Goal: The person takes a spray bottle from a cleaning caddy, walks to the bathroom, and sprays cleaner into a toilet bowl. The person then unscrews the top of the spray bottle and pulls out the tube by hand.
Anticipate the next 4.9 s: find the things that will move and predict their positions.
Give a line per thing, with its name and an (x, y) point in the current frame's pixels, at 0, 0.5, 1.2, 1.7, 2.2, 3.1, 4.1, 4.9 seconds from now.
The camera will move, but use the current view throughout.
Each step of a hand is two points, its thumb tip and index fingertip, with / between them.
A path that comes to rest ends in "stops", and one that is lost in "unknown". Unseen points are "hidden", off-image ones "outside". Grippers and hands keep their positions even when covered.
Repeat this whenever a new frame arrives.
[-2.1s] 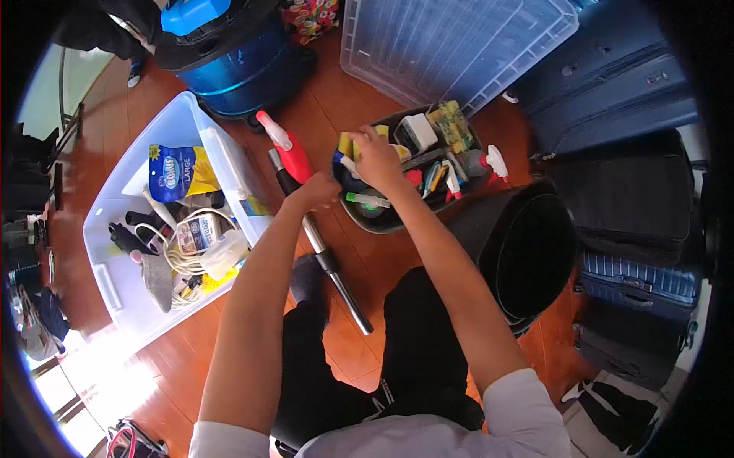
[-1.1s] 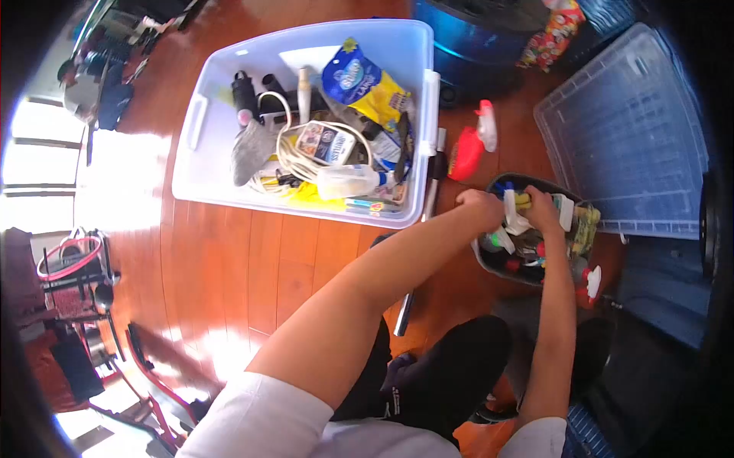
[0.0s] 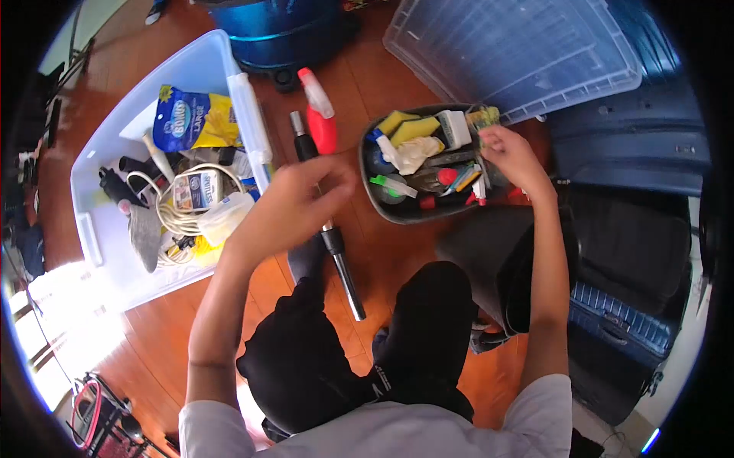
yellow sponge with green scouring side: (395, 120) (411, 109) (439, 92) (414, 82) (416, 90) (425, 112) (390, 85) (395, 95)
yellow sponge with green scouring side: (415, 129) (399, 137) (458, 111) (443, 110) (454, 127) (459, 147) (405, 133) (411, 124)
left hand: (341, 189)/(342, 185) (391, 140)/(395, 131) (396, 120)/(394, 95) (404, 101)/(385, 97) (411, 107)/(393, 101) (395, 111)/(387, 98) (403, 94)/(385, 88) (396, 107)/(380, 82)
right hand: (483, 149)/(481, 133) (403, 137)/(393, 115) (464, 107)/(467, 95) (458, 90)/(455, 75) (466, 93)/(456, 103) (437, 116)/(435, 98) (416, 138)/(414, 117) (444, 144)/(440, 126)

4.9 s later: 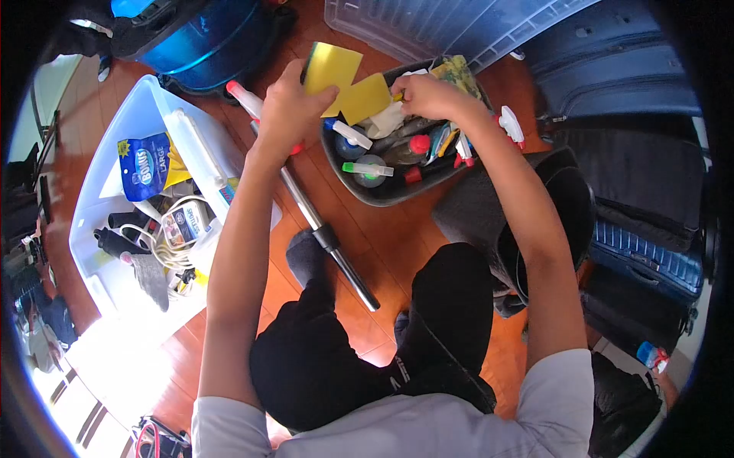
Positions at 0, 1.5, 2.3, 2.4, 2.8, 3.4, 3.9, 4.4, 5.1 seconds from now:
blue spray bottle with white and blue trigger: (349, 141) (349, 141) (349, 141) (349, 141) (349, 141) (349, 141) (416, 216) (377, 242) (310, 189)
yellow sponge with green scouring side: (331, 76) (349, 107) stops
left hand: (334, 88)/(311, 68) (190, 286)/(183, 277) (186, 288)/(185, 275) (186, 288)/(185, 275) (186, 289)/(186, 275) (186, 288)/(187, 275) (187, 289)/(187, 275) (186, 289)/(187, 275) (361, 235)/(336, 175)
right hand: (408, 111)/(400, 92) (518, 183)/(510, 192) (384, 131)/(363, 84) (350, 144)/(317, 126) (358, 163)/(348, 147) (429, 260)/(429, 249) (386, 276)/(397, 213) (363, 309)/(369, 250) (336, 268)/(369, 204)

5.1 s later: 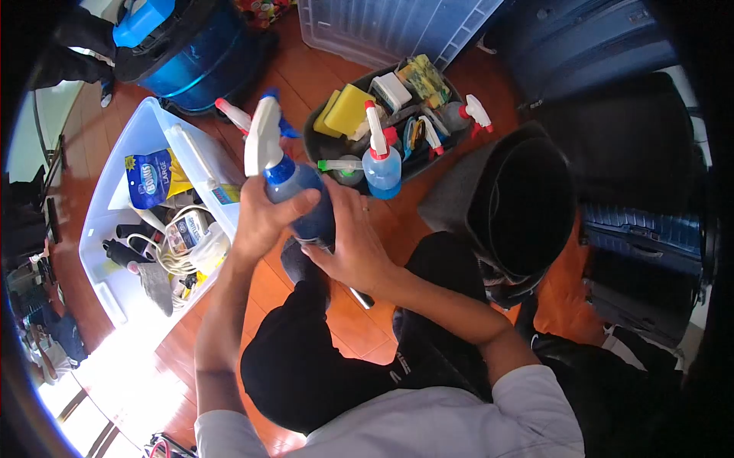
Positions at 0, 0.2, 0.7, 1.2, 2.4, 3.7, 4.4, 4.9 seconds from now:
blue spray bottle with white and blue trigger: (294, 185) (293, 194) (299, 180) (326, 199) (274, 153) (265, 166) stops
white Spotless tub: (391, 92) (391, 92) (391, 92) (391, 92) (381, 87) (273, 80) (254, 73) (255, 73)
green and yellow sponge pack: (425, 80) (425, 80) (425, 80) (425, 80) (425, 80) (425, 80) (406, 75) (401, 76)
left hand: (320, 201)/(303, 160) (293, 196)/(292, 146) (283, 191)/(303, 128) (327, 214)/(312, 131) (273, 145)/(254, 109) (245, 164)/(257, 121) (246, 150)/(245, 115) (250, 151)/(248, 117)
right hand: (310, 242)/(330, 180) (341, 257)/(346, 203) (372, 215)/(374, 183) (312, 199)/(306, 143) (382, 97)/(392, 76) (298, 35)/(302, 37) (419, 90)/(430, 61) (419, 74)/(425, 53)

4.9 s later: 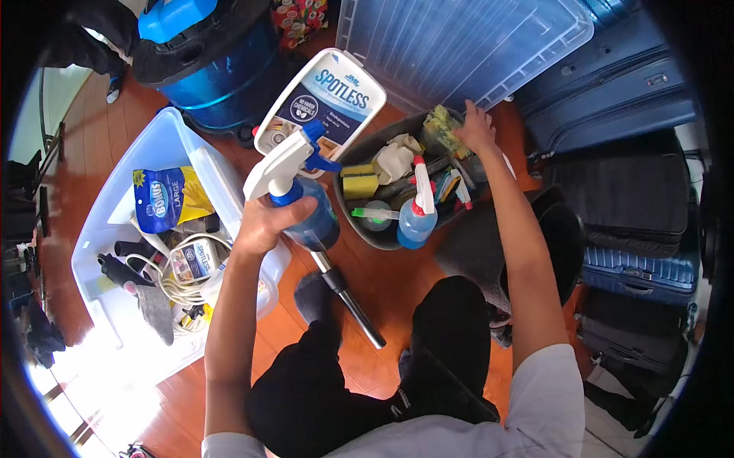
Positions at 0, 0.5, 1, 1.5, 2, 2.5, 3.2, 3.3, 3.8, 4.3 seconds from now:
blue spray bottle with white and blue trigger: (300, 202) (300, 200) (298, 201) (299, 201) (299, 201) (299, 202) (301, 201) (301, 202) (306, 204) (315, 212)
yellow sponge with green scouring side: (358, 169) (358, 169) (358, 169) (353, 179) (390, 116) (378, 140) (360, 177) (364, 181) (372, 179) (372, 179)
yellow sponge with green scouring side: (360, 185) (360, 185) (360, 185) (361, 193) (391, 133) (367, 161) (353, 187) stops
white Spotless tub: (321, 112) (319, 112) (316, 111) (315, 113) (315, 115) (315, 117) (319, 116) (321, 116) (331, 117) (389, 129)
crumpled off-white cloth: (396, 159) (391, 168) (393, 158) (412, 154) stops
left hand: (313, 205)/(304, 161) (312, 204)/(304, 160) (316, 203)/(307, 157) (315, 202)/(305, 156) (318, 207)/(304, 145) (318, 206)/(304, 143) (320, 206)/(304, 142) (320, 207)/(306, 144) (325, 210)/(312, 145) (331, 219)/(327, 163)
right hand: (455, 125)/(462, 104) (386, 170)/(375, 163) (380, 165)/(372, 153) (372, 189)/(370, 178) (421, 121)/(423, 123) (395, 147)/(393, 149) (381, 155)/(381, 147) (368, 172)/(372, 167) (379, 129)/(364, 124) (403, 125)/(396, 121)

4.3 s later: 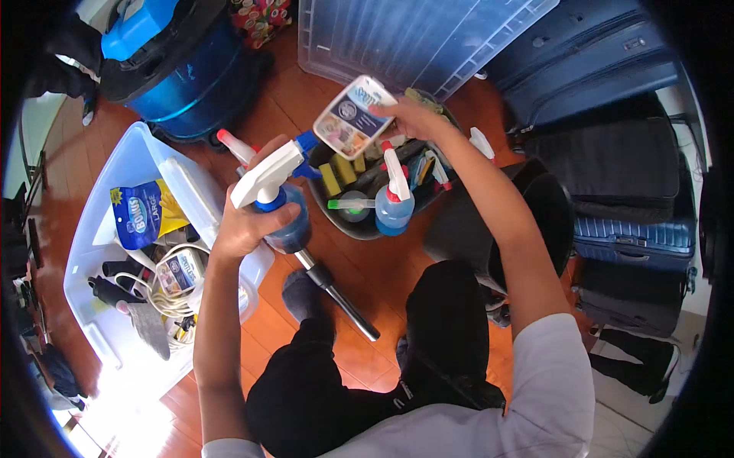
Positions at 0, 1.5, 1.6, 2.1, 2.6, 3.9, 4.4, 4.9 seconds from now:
blue spray bottle with white and blue trigger: (280, 208) hidden hidden hidden hidden hidden (673, 326) (667, 309)

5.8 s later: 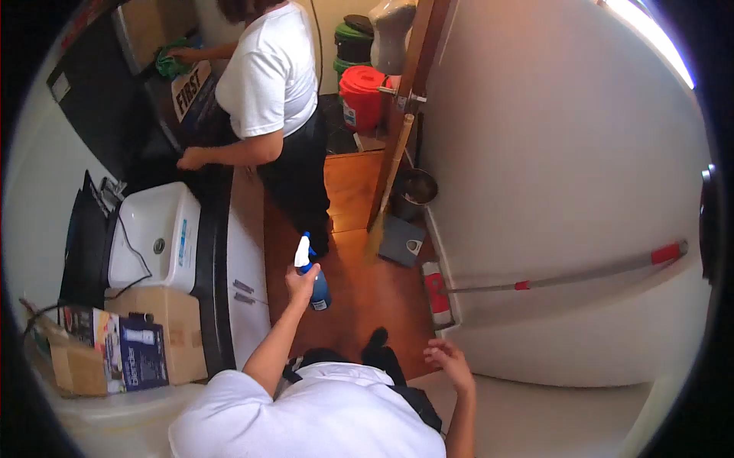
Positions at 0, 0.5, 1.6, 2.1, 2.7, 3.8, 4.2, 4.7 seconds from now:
blue spray bottle with white and blue trigger: (314, 281) (346, 174) (325, 107) (342, 97) (355, 50) (297, 75) (286, 94) (286, 106)
brown wooden door: (405, 109) (408, 105) (431, 78) (401, 70) (401, 70) hidden hidden hidden
left hand: (319, 266)/(309, 263) (346, 159)/(340, 157) (326, 97)/(324, 101) (347, 93)/(343, 95) (360, 49)/(354, 50) (290, 86)/(289, 90) (279, 101)/(272, 104) (278, 104)/(270, 105)
right hand: (434, 349)/(431, 342) (409, 69)/(441, 62) (434, 72)/(456, 64) (412, 59)/(425, 50) (351, 53)/(358, 47) (292, 73)/(290, 73) (279, 93)/(277, 94) (280, 108)/(277, 108)

